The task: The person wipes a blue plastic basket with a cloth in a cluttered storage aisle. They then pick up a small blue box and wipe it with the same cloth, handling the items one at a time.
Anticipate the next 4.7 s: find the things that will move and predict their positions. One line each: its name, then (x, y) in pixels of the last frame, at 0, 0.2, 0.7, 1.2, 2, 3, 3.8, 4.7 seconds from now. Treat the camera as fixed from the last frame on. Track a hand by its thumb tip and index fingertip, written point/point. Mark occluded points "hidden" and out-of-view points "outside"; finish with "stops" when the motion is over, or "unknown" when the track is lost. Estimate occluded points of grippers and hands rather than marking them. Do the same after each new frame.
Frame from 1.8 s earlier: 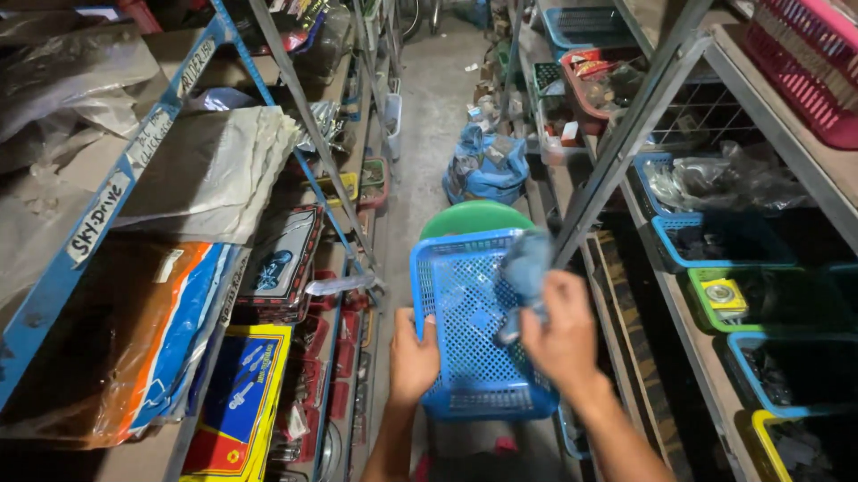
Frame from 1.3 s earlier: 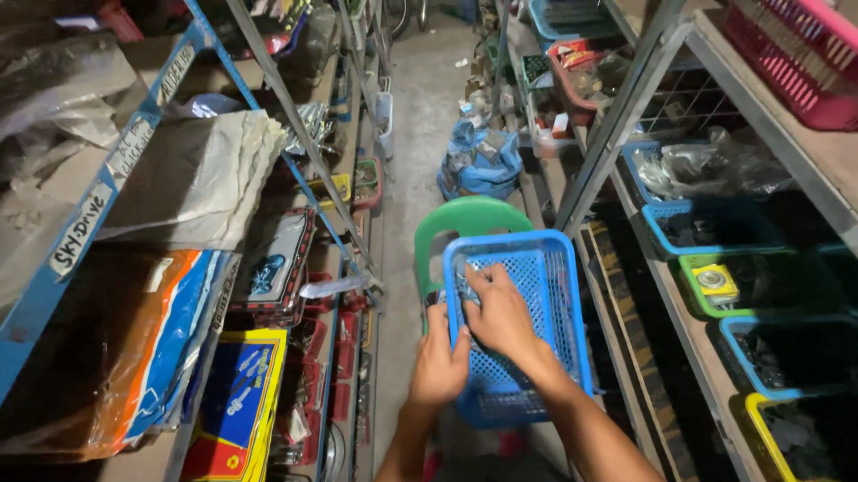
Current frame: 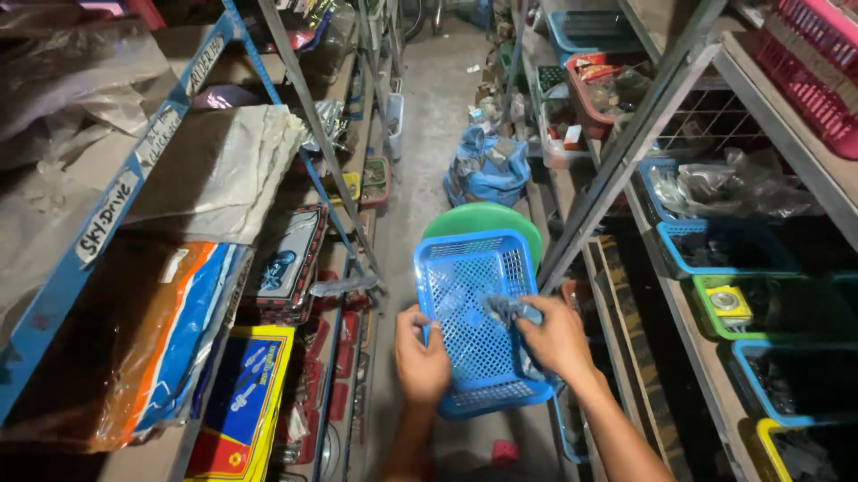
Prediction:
blue perforated plastic basket: (480, 321) (496, 308) (517, 277) (716, 244) outside outside hidden hidden
grey-blue cloth: (511, 313) (533, 319) (550, 340) (654, 395) outside outside (539, 353) (495, 326)
small blue cardboard box with white label: hidden hidden hidden hidden hidden (506, 331) (506, 331) (483, 320)
left hand: (434, 328)/(427, 321) (450, 335)/(403, 304) (471, 350)/(463, 333) (604, 316)/(601, 298) outside outside (497, 340)/(490, 335) (478, 327)/(467, 327)
right hand: (523, 321)/(524, 302) (547, 317)/(541, 297) (562, 351)/(567, 325) (658, 412)/(676, 385) outside outside (538, 352)/(542, 357) (503, 329)/(497, 338)

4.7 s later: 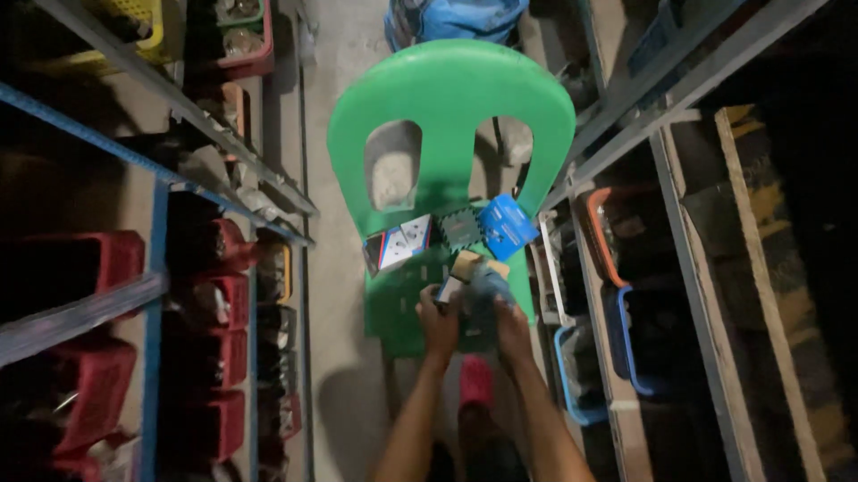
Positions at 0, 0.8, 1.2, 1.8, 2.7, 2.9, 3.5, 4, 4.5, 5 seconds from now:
grey-blue cloth: (487, 291) outside hidden hidden hidden hidden hidden hidden hidden hidden
small blue cardboard box with white label: (465, 277) outside hidden hidden hidden hidden hidden hidden hidden hidden
right hand: (500, 297)/(491, 308) outside unknown

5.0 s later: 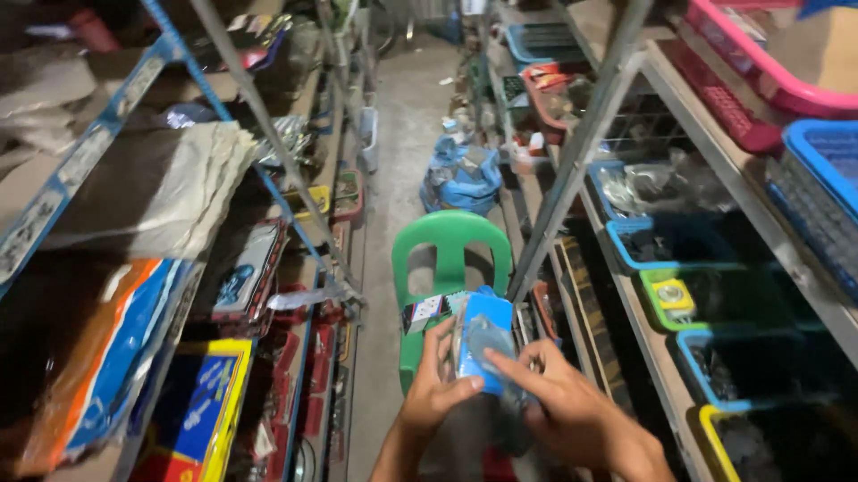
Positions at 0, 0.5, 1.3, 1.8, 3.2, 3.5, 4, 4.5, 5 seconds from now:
grey-blue cloth: (488, 343) (514, 343) (473, 352) (504, 338) (464, 331) (457, 332) (524, 307) (520, 307) (463, 333)
small blue cardboard box with white label: (483, 341) (498, 325) (456, 338) (471, 336) (441, 365) (449, 365) (513, 342) (511, 314) (459, 340)
left hand: (477, 385)/(458, 318) (506, 373)/(464, 308) (446, 385)/(433, 310) (459, 379)/(445, 311) (450, 382)/(440, 323) (459, 388)/(453, 336) (523, 366)/(503, 312) (522, 343)/(494, 292) (474, 374)/(449, 314)
right hand: (544, 406)/(489, 362) (563, 406)/(511, 356) (509, 388)/(472, 328) (535, 381)/(507, 329) (474, 369)/(485, 335) (479, 370)/(463, 330) (538, 337)/(533, 296) (532, 350)/(522, 315) (485, 379)/(470, 346)

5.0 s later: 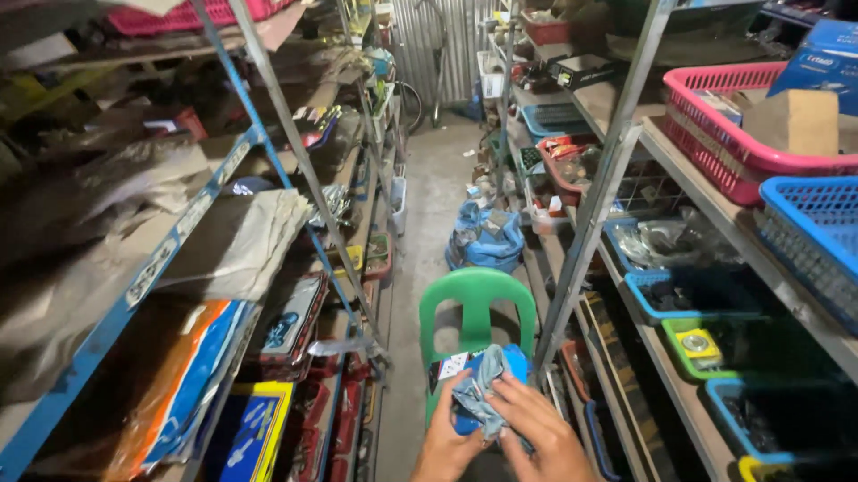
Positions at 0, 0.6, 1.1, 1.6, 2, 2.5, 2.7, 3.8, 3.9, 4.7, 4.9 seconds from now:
grey-blue cloth: (483, 388) (458, 409) (506, 334) (520, 309) (494, 338) (440, 413) (436, 430) (505, 345) (517, 342) (490, 367) (475, 389)
small blue cardboard box with white label: (480, 398) (461, 410) (505, 326) (517, 310) (497, 326) (443, 392) (448, 414) (512, 359) (503, 358) (479, 422) (469, 426)
left hand: (495, 433)/(470, 372) (471, 458)/(446, 392) (518, 369)/(484, 319) (531, 347)/(495, 304) (509, 369)/(473, 320) (448, 453)/(410, 389) (444, 480)/(427, 411) (481, 360)/(489, 335) (481, 363)/(484, 335) (459, 417)/(466, 378) (447, 415)/(462, 382)
right hand: (506, 437)/(490, 401) (482, 457)/(466, 424) (536, 379)/(516, 349) (546, 343)/(528, 319) (512, 385)/(504, 355) (458, 465)/(443, 434) (461, 474)/(441, 442) (530, 367)/(506, 341) (537, 349)/(511, 323) (498, 403)/(489, 370) (479, 444)/(472, 404)

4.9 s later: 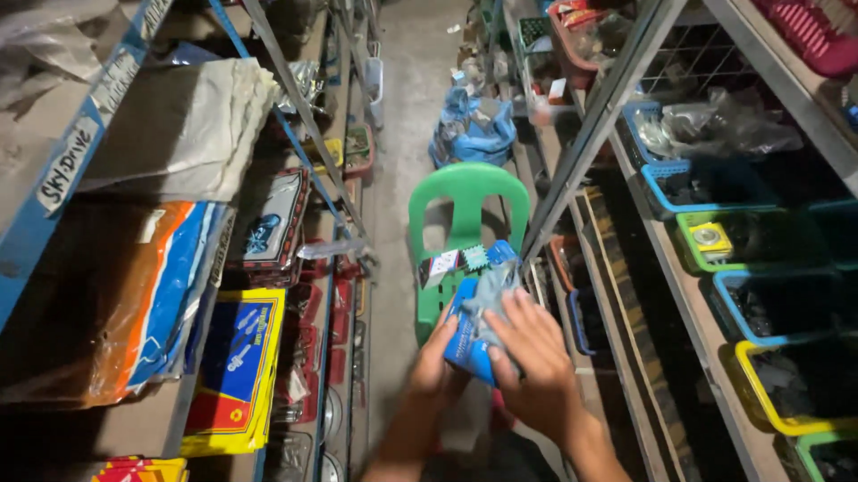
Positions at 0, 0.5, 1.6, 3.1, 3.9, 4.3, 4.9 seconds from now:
grey-blue cloth: (492, 300) (521, 257) (510, 300) (546, 274) (512, 291) (483, 333) (545, 282)
small blue cardboard box with white label: (476, 331) (499, 298) (490, 269) (521, 239) (485, 331) (471, 358) (503, 308)
left hand: (455, 321)/(469, 290) (475, 289)/(484, 259) (454, 271)/(479, 258) (484, 239)/(495, 204) (451, 329)/(463, 294) (439, 354)/(454, 324) (470, 309)/(479, 271)
right hand: (494, 351)/(489, 314) (533, 305)/(520, 277) (521, 329)/(509, 305) (561, 271)/(555, 242) (526, 305)/(519, 281) (501, 354)/(488, 327) (551, 312)/(540, 285)

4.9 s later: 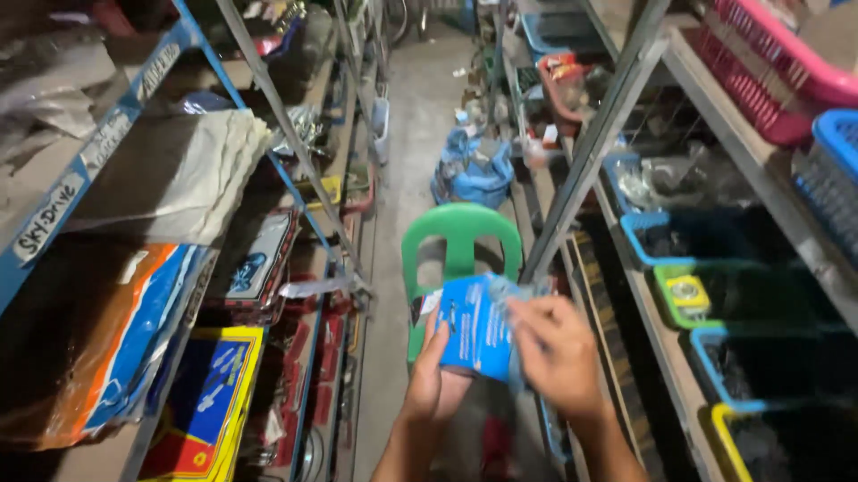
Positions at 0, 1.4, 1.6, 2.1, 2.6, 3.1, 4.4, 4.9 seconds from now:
grey-blue cloth: (515, 301) (459, 347) (476, 362) (492, 353) (523, 311) (471, 345) (509, 277) (480, 318)
small blue cardboard box with white label: (477, 327) (431, 364) (439, 364) (466, 355) (499, 342) (450, 359) (506, 324) (486, 324)
left hand: (444, 326)/(456, 291) (404, 367)/(434, 337) (402, 371)/(432, 344) (447, 359)/(475, 330) (460, 334)/(491, 305) (417, 354)/(449, 333) (471, 307)/(497, 284) (447, 315)/(478, 299)
right hand: (521, 330)/(510, 304) (460, 387)/(463, 336) (450, 415)/(440, 388) (506, 347)/(499, 303) (536, 307)/(520, 279) (483, 345)/(465, 315) (543, 285)/(522, 260) (517, 371)/(483, 322)

